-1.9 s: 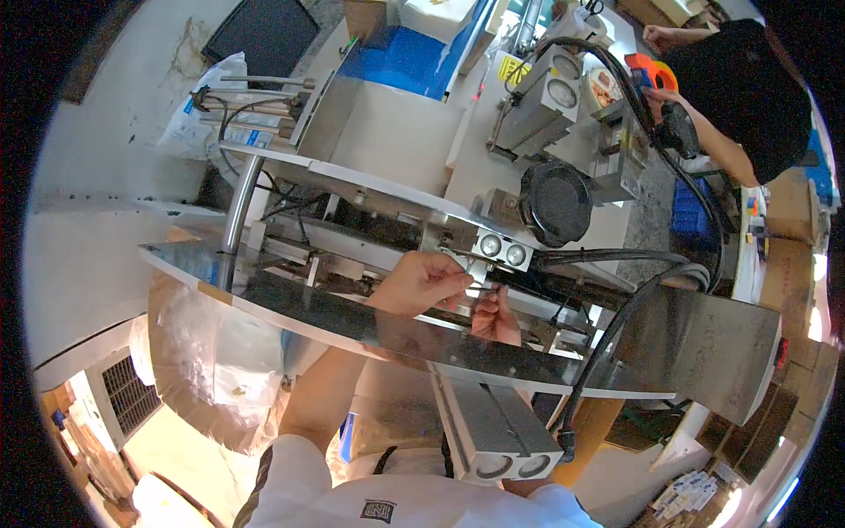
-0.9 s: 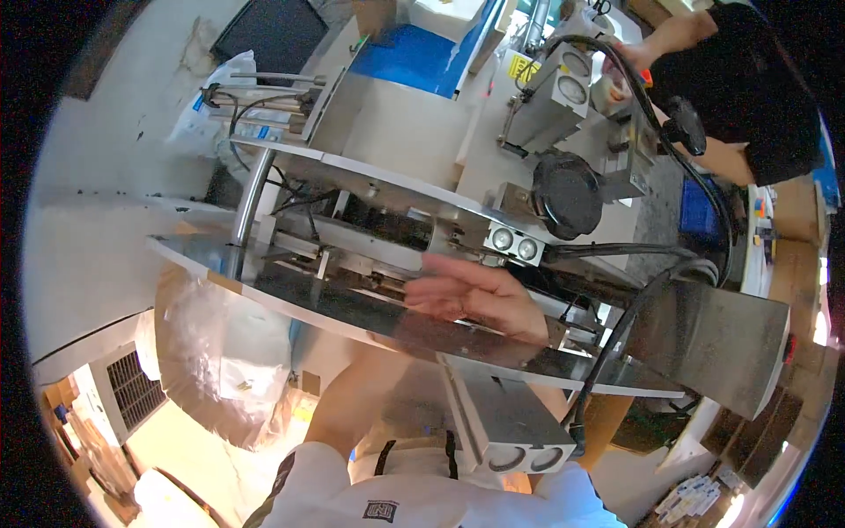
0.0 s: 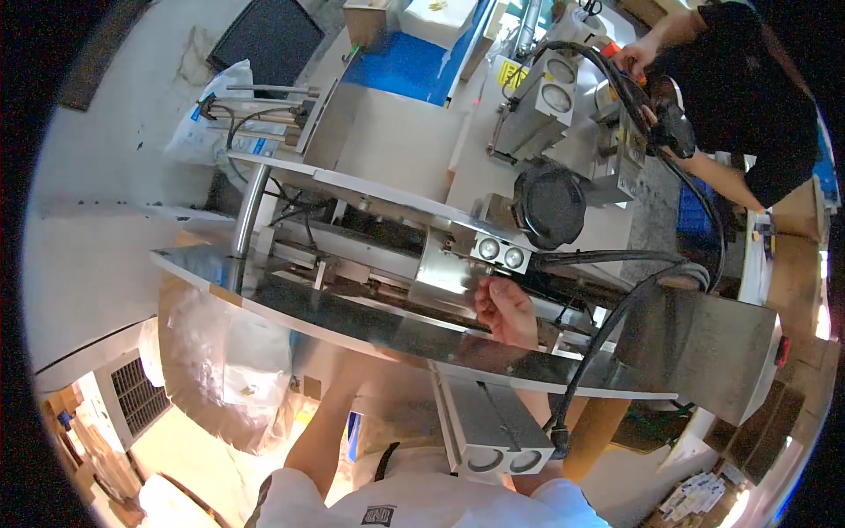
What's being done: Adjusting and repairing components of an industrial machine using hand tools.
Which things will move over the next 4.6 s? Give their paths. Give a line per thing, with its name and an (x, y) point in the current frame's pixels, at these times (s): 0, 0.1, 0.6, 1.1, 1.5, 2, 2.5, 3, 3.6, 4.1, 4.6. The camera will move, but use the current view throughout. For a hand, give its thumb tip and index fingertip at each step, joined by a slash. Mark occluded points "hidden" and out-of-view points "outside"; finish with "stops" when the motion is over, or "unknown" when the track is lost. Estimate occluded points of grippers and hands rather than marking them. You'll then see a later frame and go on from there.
left hand: (394, 343)/(392, 336) (380, 351)/(377, 345) (382, 342)/(381, 337) (429, 263)/(429, 253) (451, 263)/(449, 247) (452, 255)/(457, 250) (453, 255)/(456, 245) (462, 264)/(463, 247) (465, 264)/(470, 253) (463, 259)/(467, 242) (465, 263)/(469, 244)
right hand: (501, 288)/(491, 289) (496, 287)/(488, 285) (495, 281)/(494, 273) (505, 276)/(503, 271) (507, 275)/(504, 270) (484, 269)/(475, 266) (484, 268)/(475, 260) (486, 267)/(479, 258) (536, 295)/(521, 287) (551, 303)/(531, 244) (567, 308)/(540, 257)

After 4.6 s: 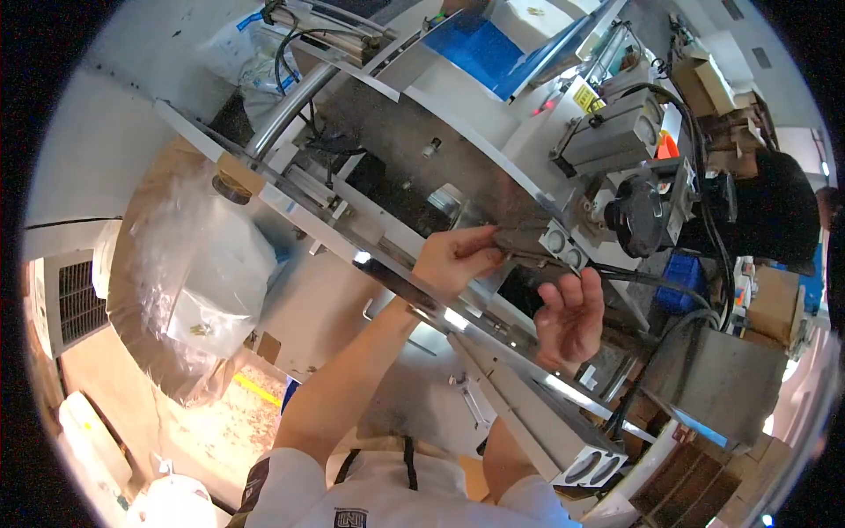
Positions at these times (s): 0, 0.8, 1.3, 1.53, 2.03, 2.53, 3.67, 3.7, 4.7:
left hand: (499, 254)/(506, 238) (492, 257)/(497, 233) (487, 255)/(487, 234) (488, 254)/(489, 237) (478, 222)/(493, 208) (482, 241)/(500, 227) (517, 261)/(510, 234) (518, 259)/(512, 233) (477, 221)/(486, 227)
right hand: (602, 326)/(584, 270) (595, 326)/(577, 268) (591, 321)/(580, 277) (580, 315)/(568, 295) (601, 323)/(602, 311) (544, 300)/(549, 276) (517, 255)/(528, 253) stops

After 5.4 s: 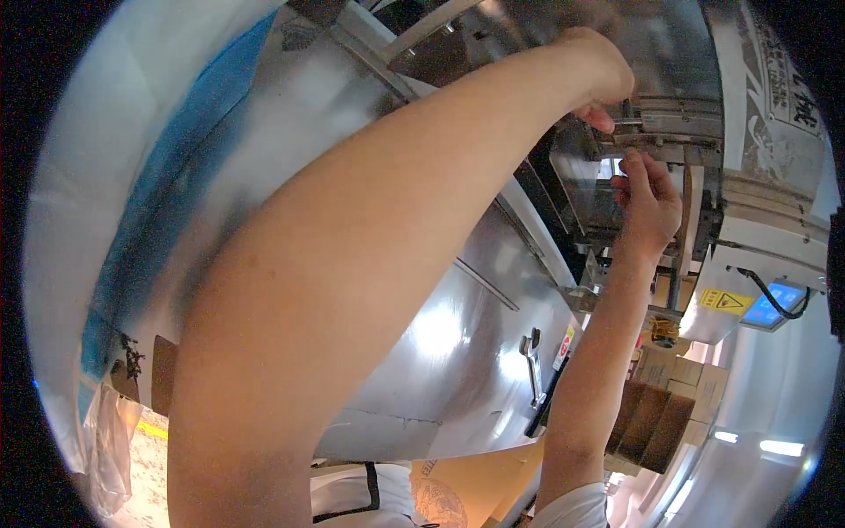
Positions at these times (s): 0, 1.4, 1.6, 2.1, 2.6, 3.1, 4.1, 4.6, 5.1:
left hand: (627, 87)/(615, 92) (622, 111)/(627, 119) (631, 118)/(632, 125) (630, 126)/(626, 124) (634, 124)/(628, 124) (626, 103)/(626, 113) (631, 131)/(628, 135) (617, 124)/(618, 121) (616, 126)/(623, 137)
right hand: (635, 155)/(635, 156) (633, 151)/(632, 152) (635, 154)/(633, 152) (629, 154)/(630, 152) (627, 152)/(630, 151) (629, 155)/(631, 152) (620, 163)/(619, 160) (585, 170)/(596, 159) (601, 165)/(607, 161)

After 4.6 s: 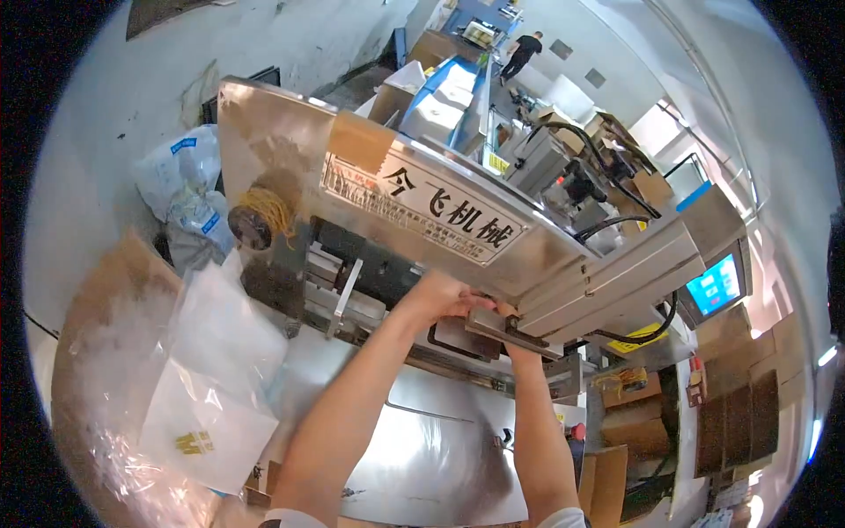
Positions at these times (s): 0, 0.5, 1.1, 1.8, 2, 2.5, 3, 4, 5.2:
left hand: (479, 284)/(490, 273) (484, 283)/(494, 284) (479, 276)/(489, 274) (445, 294)/(446, 282) (453, 285)/(454, 274) (462, 294)/(467, 278) (468, 273)/(478, 274) (469, 282)/(482, 280) (483, 265)/(492, 265)
right hand: (502, 306)/(509, 293) (510, 298)/(517, 289) (521, 305)/(531, 289) (496, 340)/(509, 323) (494, 335)/(507, 317) (488, 328)/(500, 310) (506, 313)/(518, 299) (533, 418)/(539, 407) (524, 447)/(529, 437)

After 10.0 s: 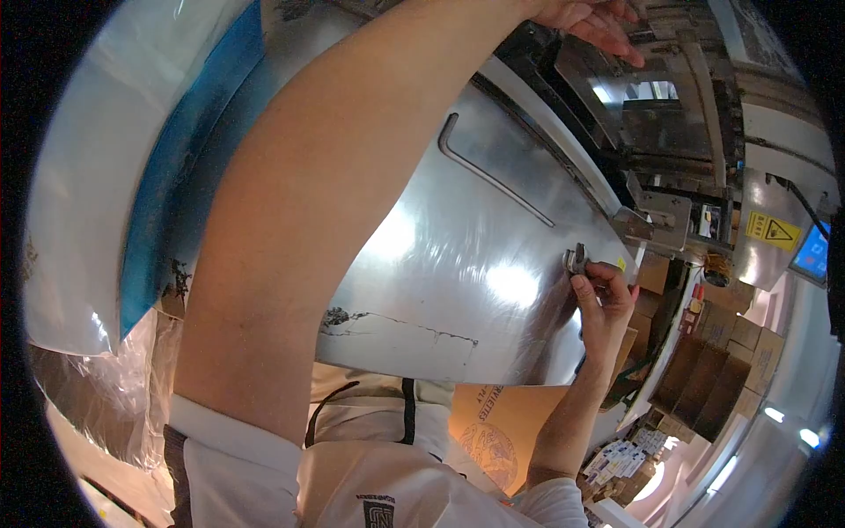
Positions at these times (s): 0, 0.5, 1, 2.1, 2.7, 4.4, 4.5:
left hand: (626, 7)/(633, 17) (626, 6)/(632, 13) (625, 8)/(631, 16) (632, 8)/(639, 14) (637, 7)/(645, 17) outside/(562, 9) outside/(573, 14)

